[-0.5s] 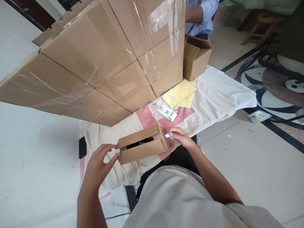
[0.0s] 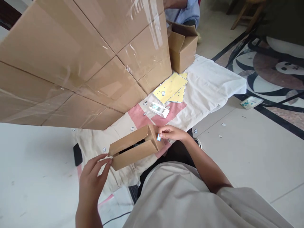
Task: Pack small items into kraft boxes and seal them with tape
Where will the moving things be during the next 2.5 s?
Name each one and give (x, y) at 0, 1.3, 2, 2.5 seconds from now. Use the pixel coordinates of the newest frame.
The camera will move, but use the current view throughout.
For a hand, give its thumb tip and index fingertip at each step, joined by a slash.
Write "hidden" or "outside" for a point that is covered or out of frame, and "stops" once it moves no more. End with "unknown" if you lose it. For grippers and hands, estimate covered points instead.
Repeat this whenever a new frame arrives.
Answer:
small blue-edged white sticker: (159, 137) (157, 136) (181, 152) (182, 153)
left hand: (109, 162)/(110, 161) (115, 158)/(115, 158) stops
right hand: (159, 137)/(160, 140) (163, 142)/(157, 142) (185, 130)/(179, 136) (184, 154)/(179, 151)

